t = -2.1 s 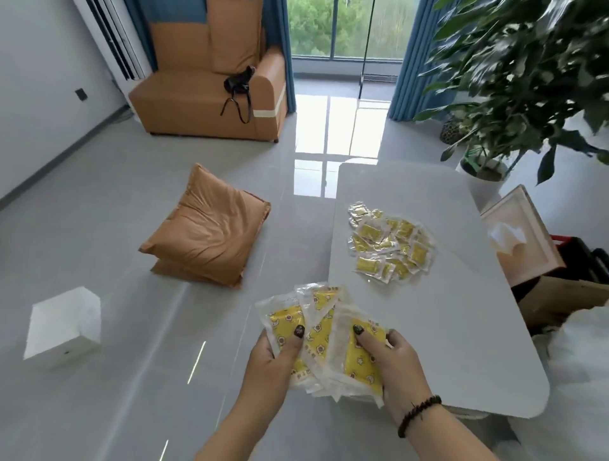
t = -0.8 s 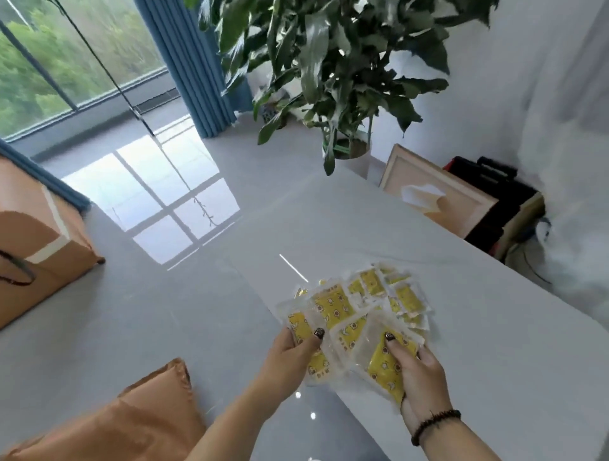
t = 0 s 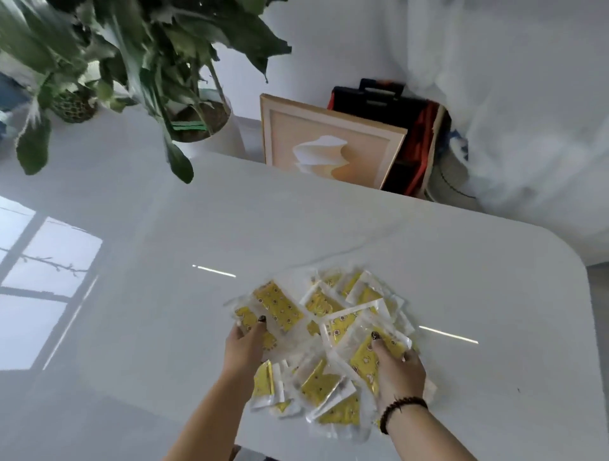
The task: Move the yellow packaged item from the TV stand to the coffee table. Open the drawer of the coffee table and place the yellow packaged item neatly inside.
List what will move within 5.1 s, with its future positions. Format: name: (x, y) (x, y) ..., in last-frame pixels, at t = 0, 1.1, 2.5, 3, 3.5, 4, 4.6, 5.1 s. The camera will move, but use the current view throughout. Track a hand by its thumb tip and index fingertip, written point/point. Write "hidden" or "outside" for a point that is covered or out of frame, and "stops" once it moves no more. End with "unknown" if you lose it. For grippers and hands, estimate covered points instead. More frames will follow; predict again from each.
bunch of yellow packets: (324, 337) (331, 358) stops
white coffee table drawer: hidden hidden (303, 440) (308, 422) (308, 436) (308, 454) (313, 446) (308, 414)
left hand: (265, 321)/(267, 319) (281, 393)/(288, 382) (297, 450)/(304, 435) outside/(301, 443) outside outside outside outside
right hand: (371, 333)/(381, 338) (339, 428)/(340, 420) (308, 459)/(306, 442) outside/(307, 444) outside outside outside outside

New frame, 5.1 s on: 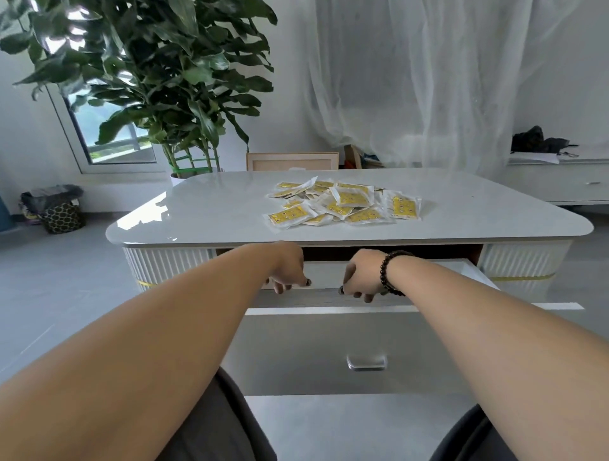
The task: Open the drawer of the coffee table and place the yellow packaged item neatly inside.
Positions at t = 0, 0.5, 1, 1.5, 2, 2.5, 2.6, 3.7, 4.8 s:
small stack of yellow packets: hidden (296, 212) (303, 212) (306, 206) (318, 209) (287, 201) (290, 202) (294, 203) (301, 174)
left hand: (310, 280)/(296, 281) (282, 214)/(278, 208) (307, 217)/(292, 199) (289, 198)/(286, 202) (310, 206)/(301, 200) (286, 203)/(262, 191) (286, 204)/(261, 188) (288, 203)/(273, 183) (287, 169)/(315, 199)
right hand: (341, 289)/(348, 292) (337, 224)/(331, 228) (328, 217)/(327, 218) (335, 204)/(338, 216) (336, 202)/(340, 209) (342, 200)/(344, 189) (332, 211)/(341, 191) (351, 210)/(332, 186) (319, 170)/(310, 174)

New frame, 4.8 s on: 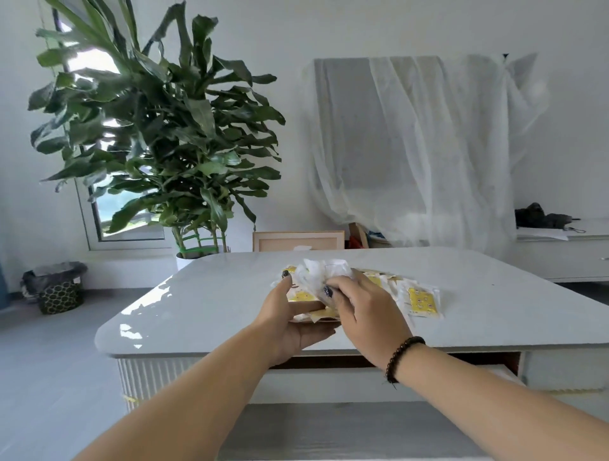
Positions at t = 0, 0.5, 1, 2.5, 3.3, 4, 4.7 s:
small stack of yellow packets: (314, 288) (346, 373) (342, 380) (320, 382) (334, 368) (321, 377) (310, 383)
left hand: (298, 278)/(329, 311) (318, 357)/(353, 362) (312, 341)/(349, 358) (314, 387)/(325, 376) (341, 406)/(348, 389) (316, 369)/(329, 372) (306, 379)/(306, 374)
right hand: (335, 289)/(324, 289) (383, 367)/(340, 309) (343, 394)/(331, 347) (323, 415)/(337, 394) (351, 403)/(355, 381) (352, 386)/(365, 386) (325, 393)/(322, 383)

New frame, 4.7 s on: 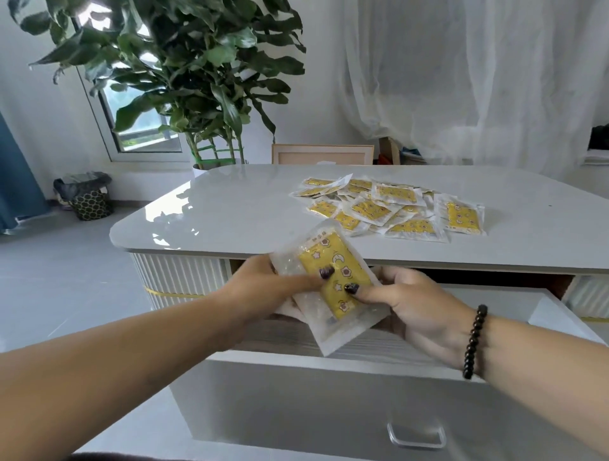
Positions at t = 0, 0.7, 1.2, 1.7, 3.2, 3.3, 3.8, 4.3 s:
small stack of yellow packets: (328, 283) (263, 281) (217, 262) (216, 262) (290, 321) (313, 323) (300, 329) (294, 330)
yellow packet in clear wrapper: hidden (292, 266) (284, 329) (257, 328) stops
left hand: (324, 278)/(324, 274) (275, 266)/(271, 264) (223, 264)/(218, 242) (217, 265)/(207, 249) (256, 278)/(244, 268) (250, 275)/(241, 265) (252, 285)/(246, 268) (256, 292)/(258, 275)
right hand: (345, 294)/(342, 285) (303, 241)/(301, 244) (281, 323)/(299, 299) (258, 316)/(277, 311) (293, 318)/(291, 310) (311, 324)/(314, 322) (295, 333)/(305, 329) (294, 324)/(319, 311)

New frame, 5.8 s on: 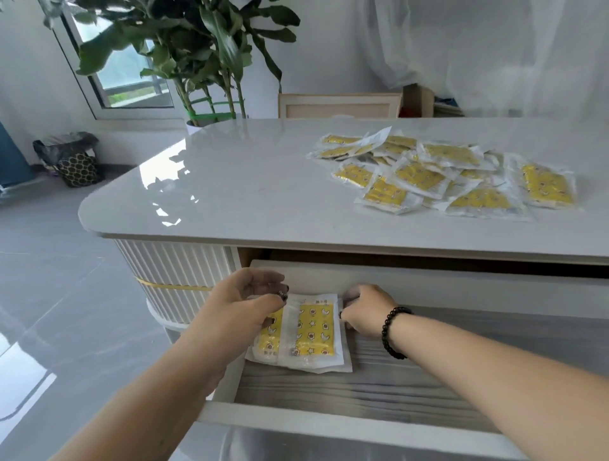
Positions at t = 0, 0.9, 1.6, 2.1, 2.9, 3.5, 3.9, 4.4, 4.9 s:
few yellow packets in clear wrappers: hidden (410, 191) (395, 191) (401, 185) (391, 184) (380, 170) (376, 174) (397, 188) (388, 192)
handful of yellow packets: hidden hidden hidden hidden hidden (458, 185) (452, 187) (478, 171) (439, 184)
left hand: (277, 302)/(285, 280) (408, 217)/(386, 199) (411, 198)/(358, 178) (376, 187)/(381, 181) (370, 182)/(368, 169) (372, 176)/(349, 163) (370, 176)/(317, 143) (380, 184)/(392, 171) (408, 179)/(401, 181)
right hand: (346, 311)/(345, 302) (515, 240)/(502, 241) (489, 196)/(521, 202) (484, 199)/(524, 193) (461, 179)/(478, 178) (484, 170)/(488, 172) (437, 195)/(481, 182) (478, 197)/(486, 183) (426, 197)/(433, 189)

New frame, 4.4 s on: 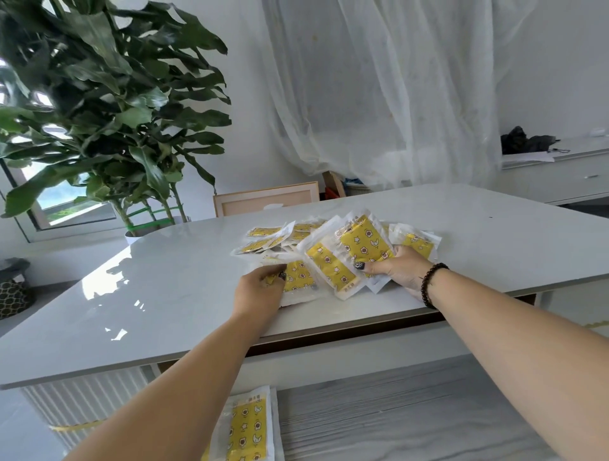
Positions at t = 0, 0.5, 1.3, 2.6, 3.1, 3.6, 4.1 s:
few yellow packets in clear wrappers: (292, 277) (282, 283) (280, 282) (277, 292) (246, 327) (283, 411) (281, 412)
handful of yellow packets: (352, 251) (325, 267) (320, 275) (339, 271) (314, 278) (315, 340) (365, 410)
left hand: (279, 276)/(287, 263) (297, 269)/(294, 271) (302, 276)/(296, 271) (272, 308)/(263, 287) (226, 308)/(234, 320) (253, 419)/(262, 419) (254, 432)/(252, 438)
right hand: (357, 271)/(361, 259) (314, 281)/(325, 270) (313, 287)/(330, 261) (328, 277)/(330, 277) (303, 282)/(324, 276) (319, 337)/(342, 332) (364, 406)/(369, 395)

